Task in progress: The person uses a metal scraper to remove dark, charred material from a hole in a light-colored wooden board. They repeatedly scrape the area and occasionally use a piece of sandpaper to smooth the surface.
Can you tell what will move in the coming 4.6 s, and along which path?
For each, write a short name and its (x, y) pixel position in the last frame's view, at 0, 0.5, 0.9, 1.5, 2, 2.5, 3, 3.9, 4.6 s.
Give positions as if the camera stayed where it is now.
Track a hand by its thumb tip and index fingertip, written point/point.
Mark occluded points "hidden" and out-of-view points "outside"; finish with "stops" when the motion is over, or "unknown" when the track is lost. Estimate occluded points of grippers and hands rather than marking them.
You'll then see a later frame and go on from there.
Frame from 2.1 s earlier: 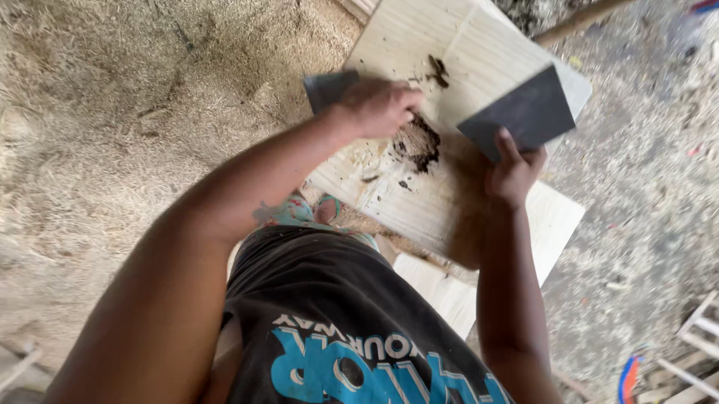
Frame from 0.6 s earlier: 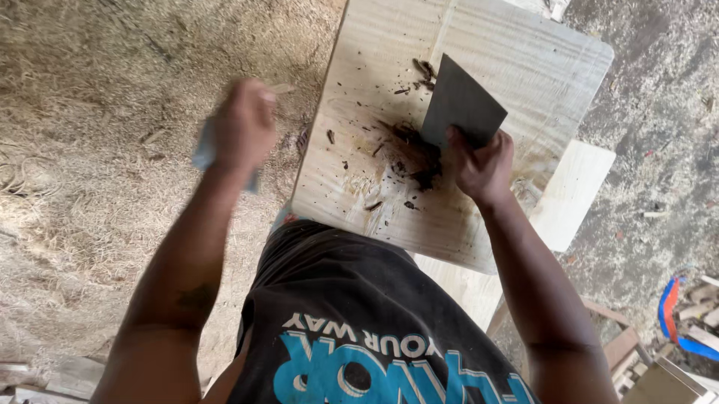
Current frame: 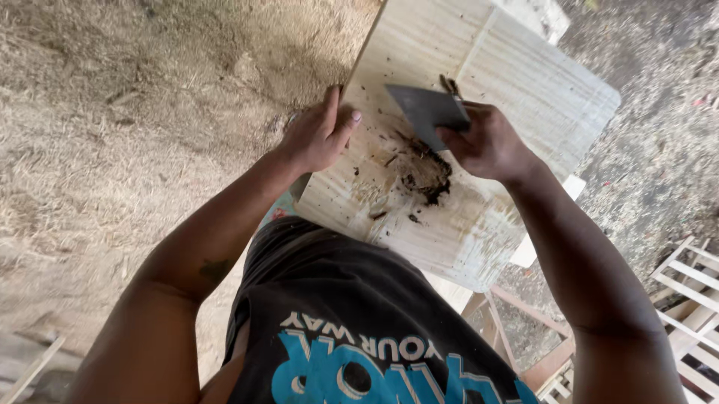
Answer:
dark metal scraper blade: (429, 112) (393, 227) (466, 161) (484, 134) (450, 164) (441, 192) (440, 189) (477, 168) (451, 192)
blue-gray metal scraper blade: (299, 186) (299, 173) (297, 172) (298, 174) (293, 174) (291, 171) (298, 168) stops
left hand: (356, 108)/(344, 103) (355, 103)/(347, 102) (354, 99)/(344, 91) (359, 106)/(346, 100) (357, 95)/(342, 80) (352, 100)/(338, 96) (358, 99)/(344, 96) (358, 103)/(346, 99) (363, 102)/(352, 94)
right hand: (442, 124)/(442, 123) (407, 224)/(406, 206) (468, 170)/(472, 159) (468, 147)/(475, 139) (454, 187)/(442, 185) (435, 198)/(440, 173) (440, 198)/(440, 176) (464, 174)/(462, 159) (449, 198)/(451, 175)

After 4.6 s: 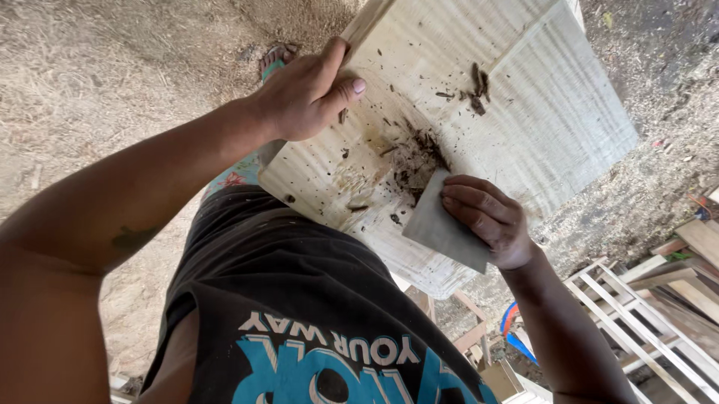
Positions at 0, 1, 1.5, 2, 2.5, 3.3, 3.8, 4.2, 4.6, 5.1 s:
dark metal scraper blade: (443, 222) (534, 178) (480, 146) (470, 233) (449, 220) (555, 66) (462, 224) (418, 200) (629, 102) (515, 193)
blue-gray metal scraper blade: (270, 151) (264, 144) (260, 140) (267, 145) (274, 138) (268, 151) stops
left hand: (362, 84)/(351, 68) (353, 77)/(346, 55) (352, 74)/(338, 47) (364, 70)/(345, 59) (362, 70)/(343, 68) (357, 76)/(349, 72) (355, 80)/(340, 69) (357, 75)/(341, 67) (353, 73)/(336, 62) (354, 70)/(337, 68)
right hand: (438, 228)/(447, 204) (499, 188)/(516, 177) (456, 161)/(499, 169) (465, 214)/(477, 198) (459, 216)/(466, 202) (560, 68)/(571, 50) (467, 214)/(463, 205) (423, 206)/(439, 185) (606, 101)/(590, 106) (488, 199)/(500, 196)

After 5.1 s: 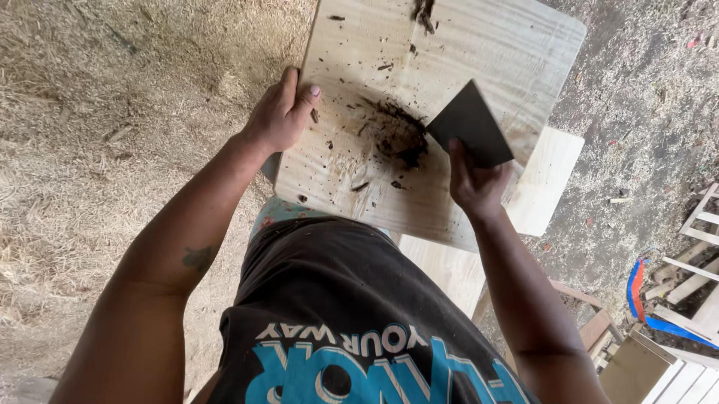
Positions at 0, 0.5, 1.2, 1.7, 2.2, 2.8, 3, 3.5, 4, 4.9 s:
dark metal scraper blade: (472, 123) (442, 116) (424, 174) (421, 145) (421, 75) (447, 156) (464, 133) (416, 162) (534, 28) (461, 95)
blue-gray metal scraper blade: (271, 167) (269, 168) (269, 156) stops
right hand: (453, 138)/(460, 131) (443, 138)/(456, 127) (424, 166)/(434, 170) (425, 138)/(423, 123) (435, 95)/(432, 88) (444, 160)/(438, 162) (459, 147)/(474, 131) (415, 162)/(413, 145) (493, 56)/(509, 48) (450, 107)/(464, 101)

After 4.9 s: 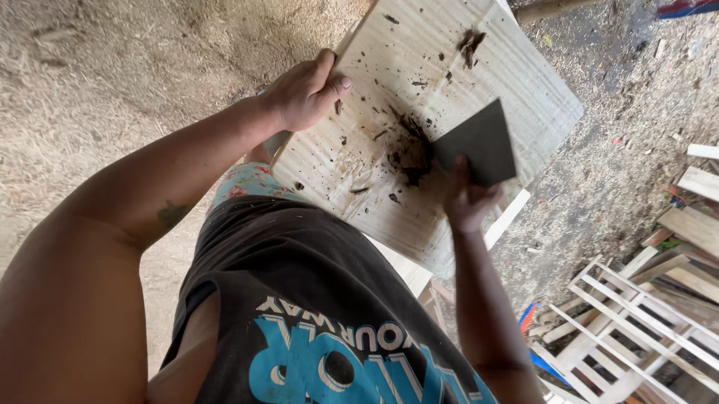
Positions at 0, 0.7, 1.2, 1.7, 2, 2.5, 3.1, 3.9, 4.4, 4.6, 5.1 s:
dark metal scraper blade: (479, 144) (478, 151) (463, 120) (451, 115) (499, 134) (473, 119) (471, 109) (483, 120) (482, 156) (488, 138) (446, 205)
blue-gray metal scraper blade: (275, 143) (280, 138) (285, 136) (287, 136) (292, 139) (288, 136) (289, 136) (294, 133) (289, 134) (289, 137) (289, 141)
left hand: (347, 80)/(332, 78) (353, 73)/(337, 77) (356, 74)/(340, 76) (357, 78)/(343, 75) (357, 74)/(344, 75) (356, 72)/(342, 75) (356, 74)/(346, 76) (358, 71)/(346, 77) (357, 74)/(348, 74) (358, 76)/(346, 79) (352, 77)/(337, 85)
right hand: (466, 151)/(480, 150) (468, 174)/(485, 170) (459, 141)/(459, 144) (465, 131)/(462, 141) (477, 150)/(475, 147) (464, 142)/(463, 143) (475, 134)/(475, 142) (471, 147)/(474, 161) (465, 161)/(473, 152) (469, 152)/(474, 149) (445, 198)/(451, 184)

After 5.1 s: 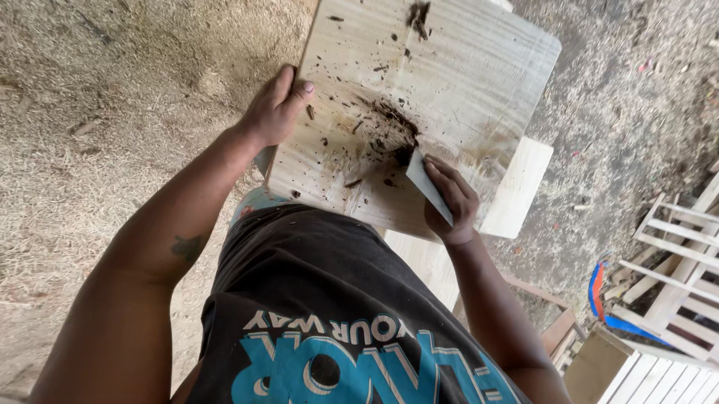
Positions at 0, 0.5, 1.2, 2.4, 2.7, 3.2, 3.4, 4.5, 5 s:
dark metal scraper blade: (427, 184) (429, 179) (452, 50) (401, 103) (436, 108) (391, 184) (382, 186) (463, 37) (428, 166)
right hand: (425, 177)/(426, 162) (425, 171)/(429, 160) (446, 80)/(448, 85) (422, 112)/(421, 104) (431, 113)/(435, 109) (387, 179)/(396, 161) (405, 179)/(398, 154) (453, 75)/(454, 87) (420, 160)/(416, 161)

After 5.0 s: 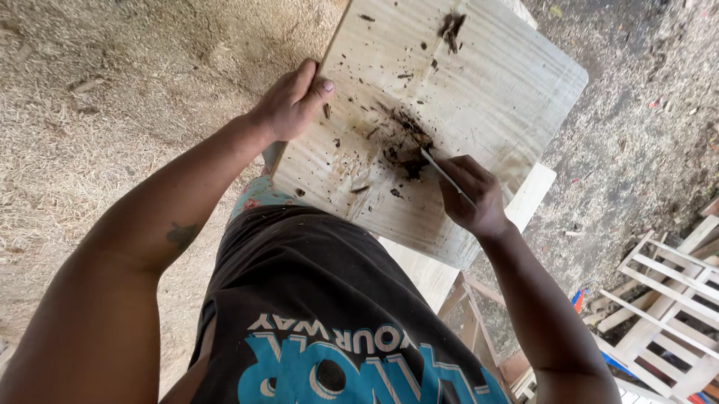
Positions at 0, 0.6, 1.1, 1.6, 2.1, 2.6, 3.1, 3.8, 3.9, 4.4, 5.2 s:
dark metal scraper blade: (446, 176) (392, 155) (399, 122) (470, 124) (438, 94) (412, 191) (389, 178) (410, 196) (399, 192) (411, 114) (392, 182)
right hand: (439, 170)/(434, 170) (416, 172)/(412, 153) (443, 130)/(444, 120) (448, 150)/(453, 146) (427, 123)/(423, 129) (416, 184)/(421, 164) (417, 151)/(418, 142) (418, 189)/(424, 168) (414, 181)/(420, 162) (421, 101)/(417, 107) (408, 168)/(411, 153)

